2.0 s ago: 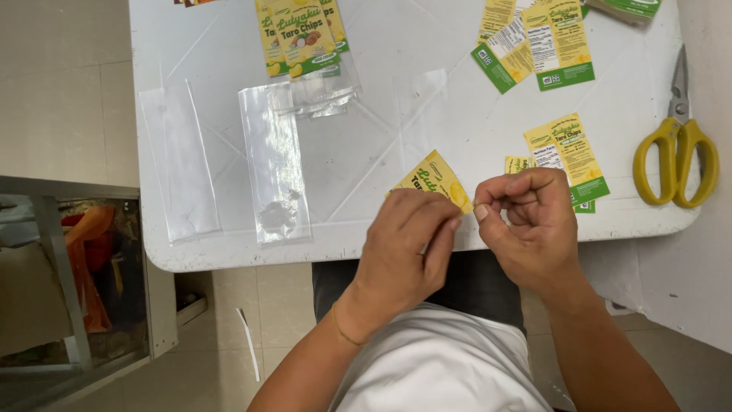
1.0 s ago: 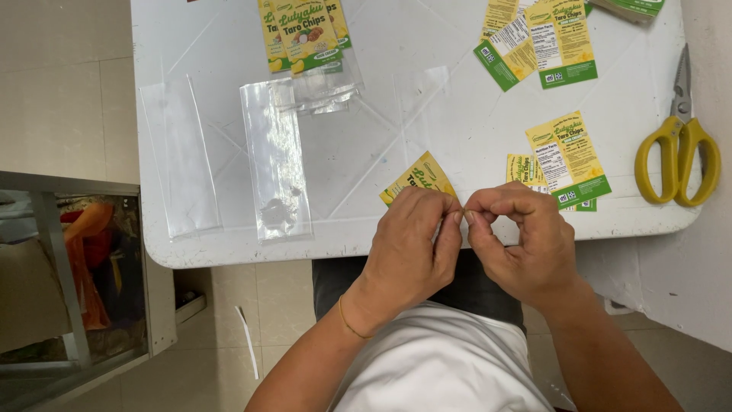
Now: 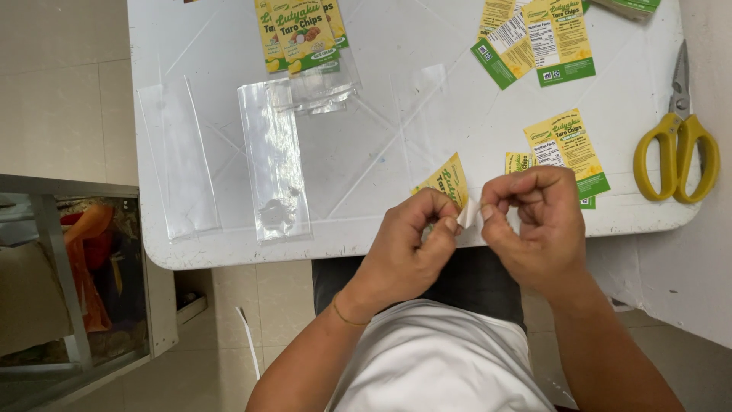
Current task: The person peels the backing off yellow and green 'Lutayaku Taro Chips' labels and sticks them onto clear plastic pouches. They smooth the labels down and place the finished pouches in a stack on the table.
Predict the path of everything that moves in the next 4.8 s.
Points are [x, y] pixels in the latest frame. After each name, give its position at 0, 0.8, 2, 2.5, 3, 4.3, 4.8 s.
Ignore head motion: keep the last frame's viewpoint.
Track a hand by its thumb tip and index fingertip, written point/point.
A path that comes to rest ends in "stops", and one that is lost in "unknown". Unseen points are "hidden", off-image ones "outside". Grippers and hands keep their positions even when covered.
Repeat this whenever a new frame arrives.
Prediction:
yellow and green taro chips front label: [444, 195] [444, 226] [430, 147] stops
left hand: [447, 223]/[451, 228] [450, 228]/[417, 169] [429, 175]/[413, 153] [430, 170]/[413, 142] stops
right hand: [485, 208]/[517, 190] [459, 234]/[447, 238] [462, 163]/[470, 162] [461, 160]/[472, 162] [460, 161]/[470, 161] [448, 138]/[467, 124] [424, 116]/[457, 101]

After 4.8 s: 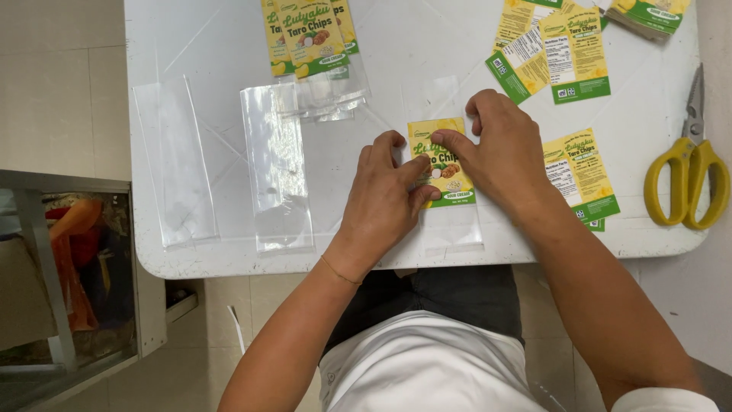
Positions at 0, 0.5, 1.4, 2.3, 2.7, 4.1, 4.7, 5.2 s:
yellow and green taro chips front label: [441, 162] [443, 163] [441, 153] [442, 174] [424, 206] [300, 36] stops
clear plastic pouch: [443, 165] [443, 165] [443, 165] [444, 183] [424, 209] [301, 42] stops
white backing paper: hidden hidden [426, 195] [381, 3] outside stops
clear plastic pouch: [277, 169] [277, 169] [277, 169] [277, 169] [277, 169] [446, 157] [429, 162] [420, 162]
yellow and green nutrition facts label: [579, 175] [579, 175] [579, 175] [579, 175] [579, 175] [579, 175] [567, 218] [565, 232]
left hand: [439, 188]/[425, 159] [439, 188]/[426, 160] [415, 198]/[387, 151] [347, 35]/[348, 42] [321, 39]/[320, 23] [445, 239]/[459, 221] [460, 250]/[447, 226] [529, 250]/[517, 209]
right hand: [437, 130]/[471, 116] [451, 123]/[450, 119] [443, 138]/[450, 118] [415, 281]/[427, 216] [447, 276]/[430, 254] [589, 239]/[622, 203] [557, 273]/[583, 244] [568, 269]/[580, 254]

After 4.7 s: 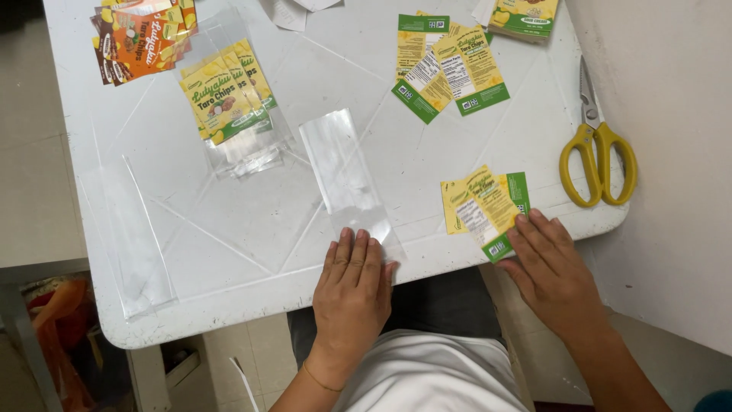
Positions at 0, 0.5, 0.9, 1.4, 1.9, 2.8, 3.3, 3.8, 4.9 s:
yellow and green taro chips front label: [524, 14] [524, 14] [524, 14] [524, 14] [524, 14] [524, 14] [524, 14] [524, 14] outside
yellow and green nutrition facts label: [487, 213] [477, 227] [562, 193] [504, 196] [479, 168] [501, 175] stops
yellow and green nutrition facts label: [486, 197] [486, 197] [487, 198] [464, 199] [470, 192] [545, 178] stops
yellow and green nutrition facts label: [471, 70] [471, 70] [471, 70] [471, 70] [471, 70] [466, 51] [490, 86] [491, 81] [499, 106]
yellow and green nutrition facts label: [427, 85] [427, 85] [427, 85] [427, 85] [427, 85] [424, 82] [439, 91] [439, 116] [449, 131]
yellow and green nutrition facts label: [419, 45] [419, 45] [419, 45] [419, 45] [419, 45] [419, 45] [419, 45] [424, 60] [440, 82]
left hand: [393, 262]/[377, 242] [452, 251]/[434, 214] [491, 269]/[474, 213] [488, 266]/[466, 230] [497, 272]/[463, 210] [491, 266]/[469, 216] [488, 261]/[470, 219] stops
right hand: [499, 265]/[509, 234] [504, 260]/[507, 244] [596, 216]/[601, 215] [542, 215]/[531, 211] [520, 167]/[527, 145] [429, 101]/[430, 54] [456, 133]/[464, 89] [436, 127]/[442, 85] [509, 37]/[515, 16]

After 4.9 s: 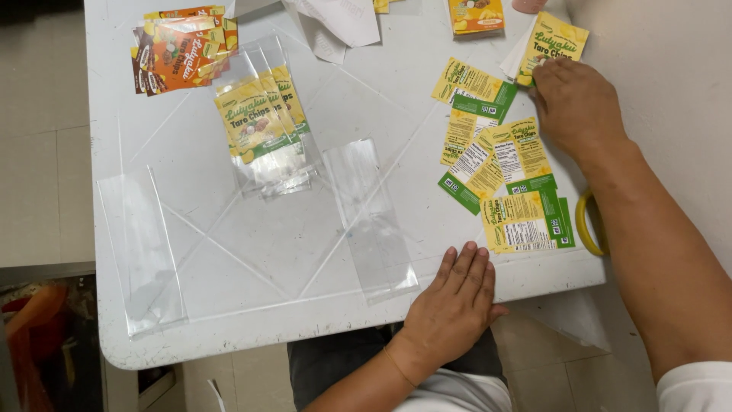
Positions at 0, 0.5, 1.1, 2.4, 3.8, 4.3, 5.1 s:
clear plastic pouch: [369, 221] [367, 220] [380, 215] stops
yellow and green taro chips front label: [554, 48] [557, 53] hidden [377, 323] [385, 296] [390, 283] [407, 257]
left hand: [510, 308]/[492, 266] [436, 313]/[420, 278] [408, 305]/[398, 276] [407, 303]/[383, 305] [414, 283]/[389, 294] [421, 278]/[391, 270] [417, 280]/[422, 281]
right hand: [530, 93]/[536, 76] [549, 85]/[552, 107] [568, 95]/[575, 115] [427, 297]/[436, 275] [428, 283]/[442, 270] [443, 274]/[467, 255] [435, 267]/[452, 258]

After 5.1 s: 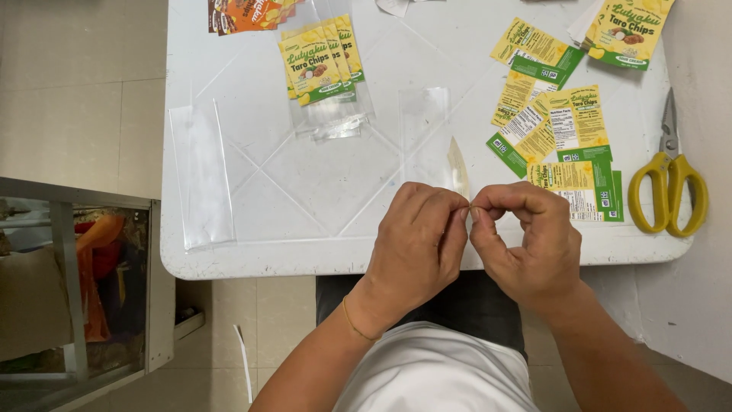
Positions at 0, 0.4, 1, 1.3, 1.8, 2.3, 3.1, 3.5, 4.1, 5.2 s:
yellow and green taro chips front label: [456, 177] [456, 230] [437, 237] [433, 181] [424, 156] stops
left hand: [461, 208]/[465, 210] [448, 224]/[454, 227] [446, 220]/[439, 209] [427, 174]/[398, 106] [415, 168]/[412, 157] [423, 171]/[414, 154] stops
right hand: [477, 206]/[497, 193] [485, 207]/[484, 200] [450, 243]/[434, 262] [449, 184]/[446, 189] [445, 173]/[459, 168] [448, 173]/[461, 173] [449, 171]/[462, 172] [448, 172]/[460, 172] [448, 172]/[459, 173] [425, 129]/[457, 121]

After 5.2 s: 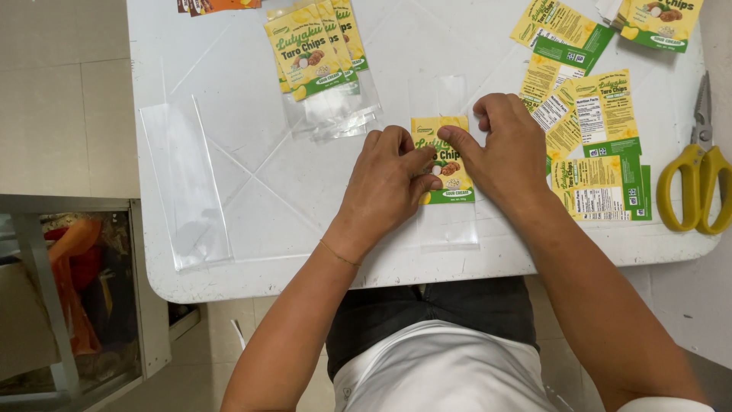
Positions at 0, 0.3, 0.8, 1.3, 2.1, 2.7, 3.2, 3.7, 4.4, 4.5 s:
clear plastic pouch: [443, 162] [443, 162] [443, 162] [443, 162] [447, 182] [434, 174] [311, 52] [317, 56] [377, 51] [379, 52]
yellow and green taro chips front label: [443, 160] [444, 161] [450, 161] [449, 164] [458, 186] [432, 171] [311, 49] [315, 50] [377, 46] [379, 47]
white backing paper: hidden hidden hidden [417, 217] [397, 17] outside stops
left hand: [441, 179]/[434, 155] [439, 178]/[433, 155] [421, 165]/[403, 104] [402, 245]/[381, 167] [387, 43]/[368, 13] [286, 173]/[277, 148] [292, 193]/[292, 186] [296, 127]/[259, 96] outside outside
right hand: [444, 126]/[477, 115] [471, 105]/[481, 107] [456, 128]/[450, 120] [436, 147]/[451, 121] [416, 299]/[432, 224] [499, 214]/[486, 185] [309, 158]/[317, 97] [367, 142]/[395, 93] [365, 129]/[397, 87] [369, 123]/[398, 85]

